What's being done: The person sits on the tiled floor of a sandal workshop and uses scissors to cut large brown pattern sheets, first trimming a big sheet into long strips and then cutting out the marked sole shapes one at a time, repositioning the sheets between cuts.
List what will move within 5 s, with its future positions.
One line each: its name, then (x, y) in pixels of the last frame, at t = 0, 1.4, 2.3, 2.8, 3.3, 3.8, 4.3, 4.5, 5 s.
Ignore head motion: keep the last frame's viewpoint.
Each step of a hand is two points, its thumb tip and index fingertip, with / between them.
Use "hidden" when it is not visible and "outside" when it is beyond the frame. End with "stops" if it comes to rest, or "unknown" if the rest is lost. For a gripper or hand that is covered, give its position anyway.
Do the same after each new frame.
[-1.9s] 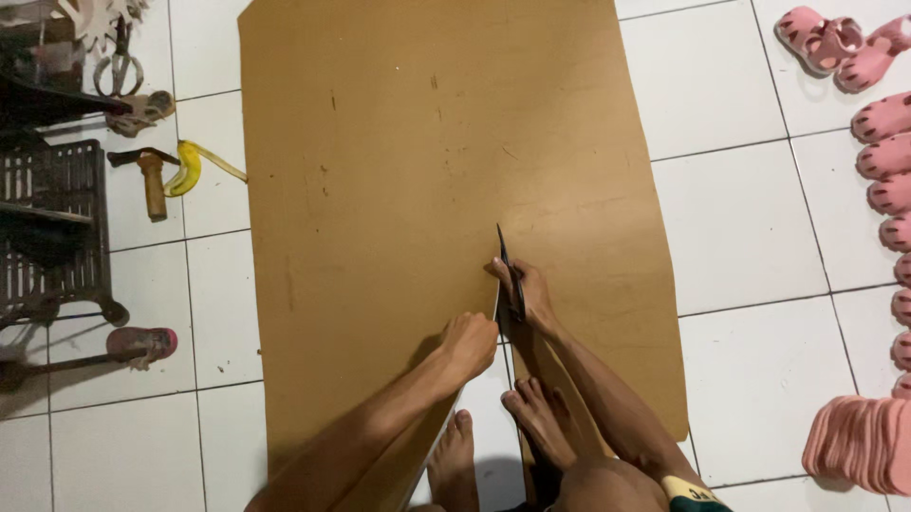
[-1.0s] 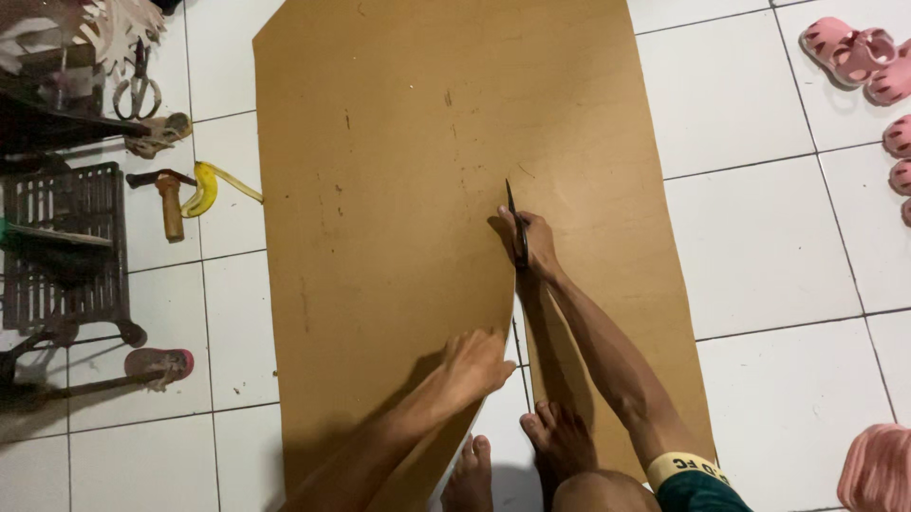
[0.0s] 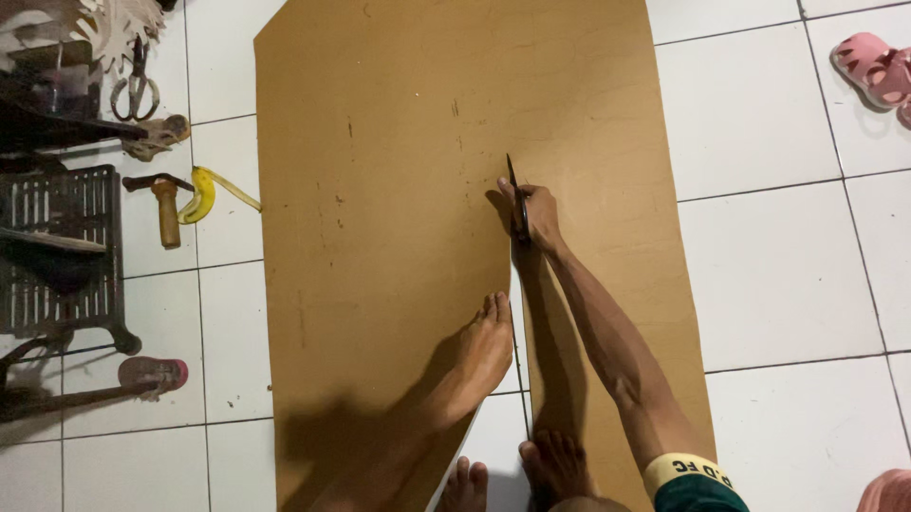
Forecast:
black scissors: (518, 205) (516, 185) (576, 143) (527, 187) (516, 177) (513, 169) (508, 140) (506, 133) (508, 129)
large brown pattern sheet: (453, 245) (439, 219) (426, 180) (434, 176) (438, 178) (439, 189) (437, 189) (438, 185) (435, 181)
left hand: (496, 330)/(496, 293) (440, 318)/(448, 276) (410, 279)/(440, 239) (434, 295)/(449, 277) (493, 264)/(484, 259) (487, 225)/(489, 184) (482, 225)/(487, 183) (482, 224)/(486, 183) (486, 215)/(488, 175)
right hand: (500, 179)/(510, 200) (505, 159)/(502, 191) (551, 129)/(568, 153) (524, 167)/(518, 201) (512, 155)/(503, 183) (501, 147)/(501, 174) (495, 113)/(502, 147) (493, 105)/(501, 140) (491, 109)/(495, 135)

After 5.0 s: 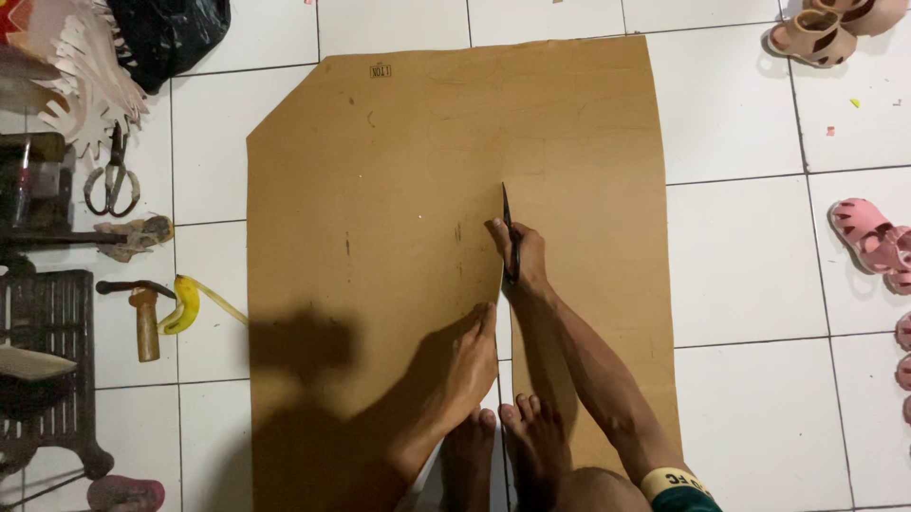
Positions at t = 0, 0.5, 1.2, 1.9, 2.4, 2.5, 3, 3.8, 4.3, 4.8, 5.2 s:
black scissors: (510, 238) (546, 242) (521, 240) (506, 224) (511, 215) (511, 215) (510, 205) (508, 179) (511, 168) (510, 151) (509, 139)
left hand: (484, 339)/(488, 298) (510, 255)/(492, 210) (503, 247)/(498, 210) (495, 240)/(495, 224) (497, 245)/(493, 225) (501, 243)/(494, 224) (493, 245)/(492, 222) (487, 246)/(485, 221) (489, 251)/(485, 221) (479, 245)/(479, 221) (479, 247)/(477, 220)
right hand: (494, 219)/(496, 239) (542, 221)/(527, 247) (519, 216)/(512, 253) (494, 201)/(496, 232) (501, 191)/(504, 220) (502, 196)/(505, 225) (499, 183)/(502, 207) (496, 154)/(502, 183) (500, 140)/(507, 175) (498, 123)/(503, 160) (496, 112)/(500, 146)

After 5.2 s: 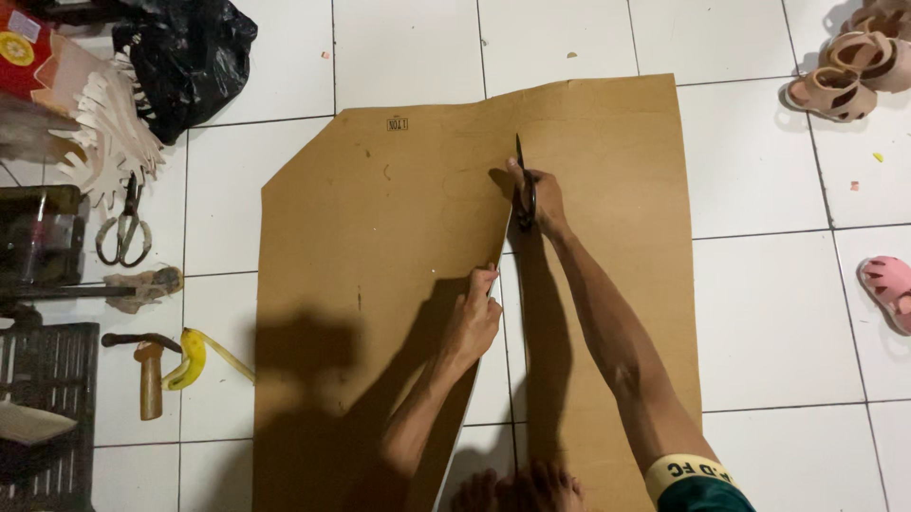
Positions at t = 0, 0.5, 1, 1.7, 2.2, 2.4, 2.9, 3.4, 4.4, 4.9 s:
black scissors: (524, 189) (522, 176) (521, 165) (524, 166) (521, 173) (525, 166) (517, 151) (511, 137) (533, 139) (551, 240)
large brown pattern sheet: (441, 337) (438, 330) (438, 332) (430, 318) (434, 302) (432, 303) (426, 301) (423, 300) (367, 327) (372, 364)
left hand: (494, 301)/(492, 273) (495, 302)/(491, 272) (498, 244)/(492, 199) (509, 256)/(497, 221) (504, 58)/(483, 57) (496, 49)/(480, 55) (488, 26)/(471, 32) (485, 27)/(467, 35) (479, 40)/(469, 43) (497, 436)/(450, 381)
right hand: (511, 163)/(514, 195) (506, 150)/(510, 178) (504, 141)/(510, 167) (507, 152)/(502, 164) (504, 157)/(510, 169) (503, 157)/(511, 171) (497, 137)/(505, 146) (491, 127)/(503, 138) (517, 118)/(513, 131) (536, 221)/(539, 241)

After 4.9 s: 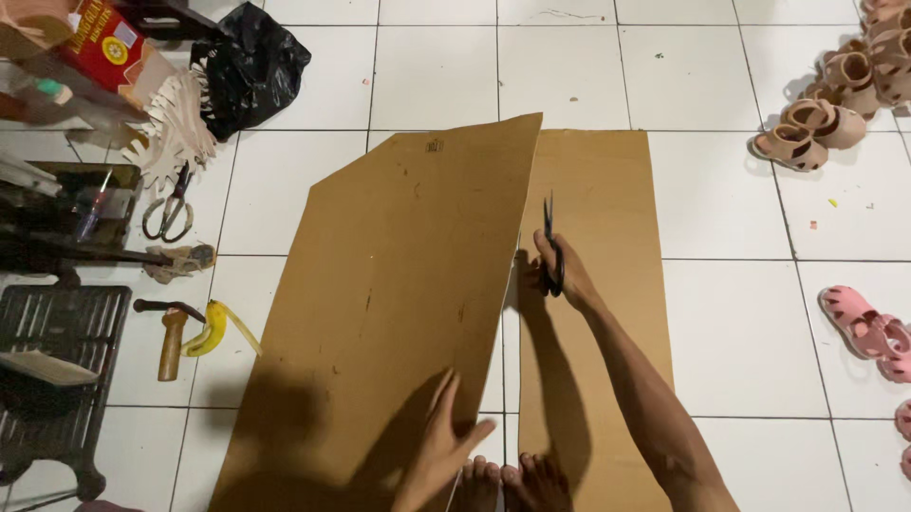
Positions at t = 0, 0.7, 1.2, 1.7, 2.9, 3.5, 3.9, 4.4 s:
black scissors: (551, 250) (516, 214) (708, 272) outside (615, 458) (634, 429) (640, 418) (638, 405)
large brown pattern sheet: (382, 348) (367, 387) (355, 324) (498, 166) (485, 248) (479, 247) stops
left hand: (492, 423)/(451, 372) (502, 490)/(472, 457) (480, 470)/(464, 442) (247, 335)/(259, 304) (606, 366)/(597, 354) (608, 369)/(599, 358) (601, 373)/(595, 365) (595, 377)/(592, 371)
right hand: (539, 231)/(540, 253) (493, 219)/(494, 216) (558, 199)/(555, 197) (851, 311)/(841, 313) (616, 447)/(599, 450) (627, 414)/(616, 422) (632, 400)/(619, 406) (632, 384)/(617, 397)

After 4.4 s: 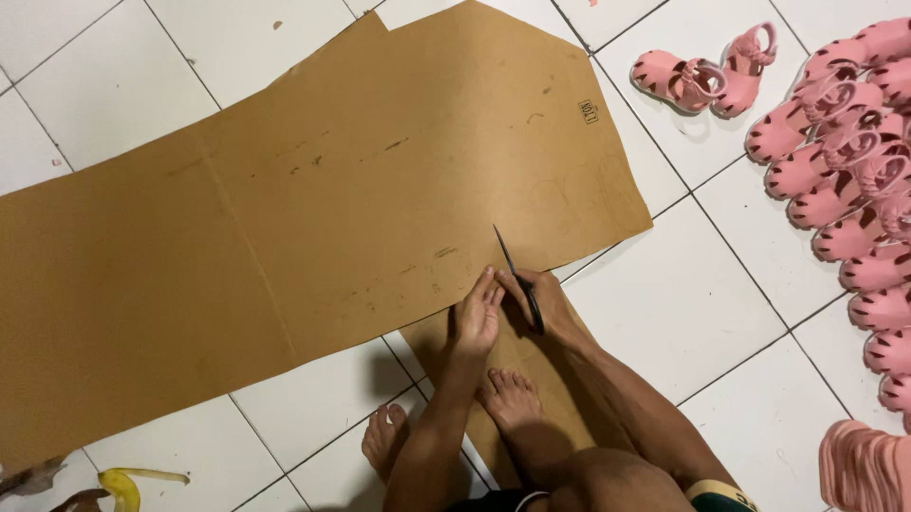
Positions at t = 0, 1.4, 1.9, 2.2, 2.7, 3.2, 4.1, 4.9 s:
black scissors: (521, 283) (553, 306) (577, 293) (581, 255) (525, 286) (482, 279) (473, 258) (479, 246)
large brown pattern sheet: (299, 239) (295, 237) (280, 233) (289, 223) (306, 206) (332, 188) (343, 187) (344, 184)
left hand: (487, 273)/(486, 266) (418, 325)/(397, 280) (398, 306)/(387, 291) (414, 304)/(401, 294) (426, 316)/(418, 301) (410, 302)/(405, 293) (381, 294)/(379, 290) (368, 285)/(361, 282)
right hand: (502, 271)/(504, 286) (551, 287)/(534, 303) (566, 281)/(558, 304) (556, 235)/(579, 265) (530, 268)/(509, 287) (503, 251)/(467, 268) (494, 239)/(456, 254) (499, 226)/(464, 238)

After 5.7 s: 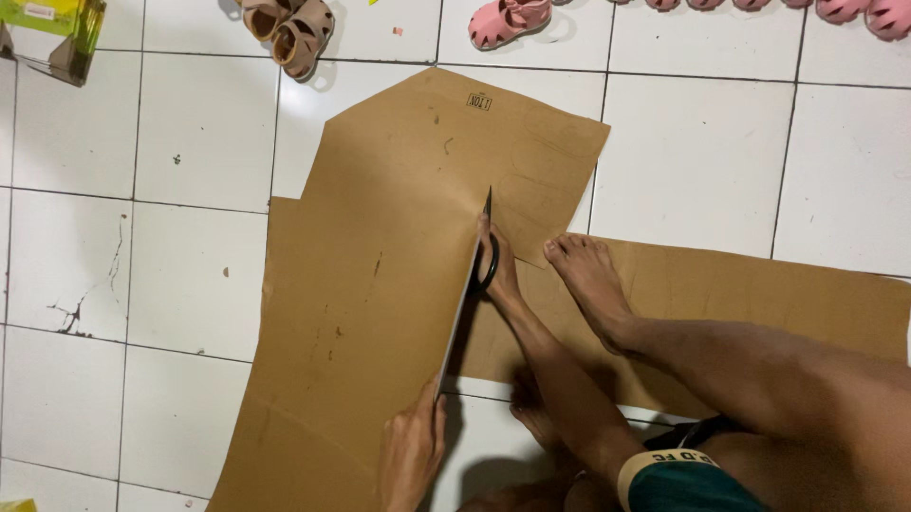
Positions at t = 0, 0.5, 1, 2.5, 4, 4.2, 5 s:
black scissors: (485, 246) (480, 237) (490, 224) (515, 163) (442, 112) (321, 71) (450, 252)
large brown pattern sheet: (356, 330) (350, 324) (353, 325) (372, 316) (352, 372) (315, 421) (273, 440)
left hand: (438, 402)/(434, 375) (415, 398)/(413, 373) (428, 405)/(427, 378) (447, 408)/(441, 375) outside outside (398, 429)/(399, 408)
right hand: (484, 215)/(476, 244) (480, 212)/(467, 231) (488, 197)/(481, 225) (515, 114)/(503, 146) (452, 167)/(417, 124) (352, 124)/(302, 80) (431, 267)/(437, 258)

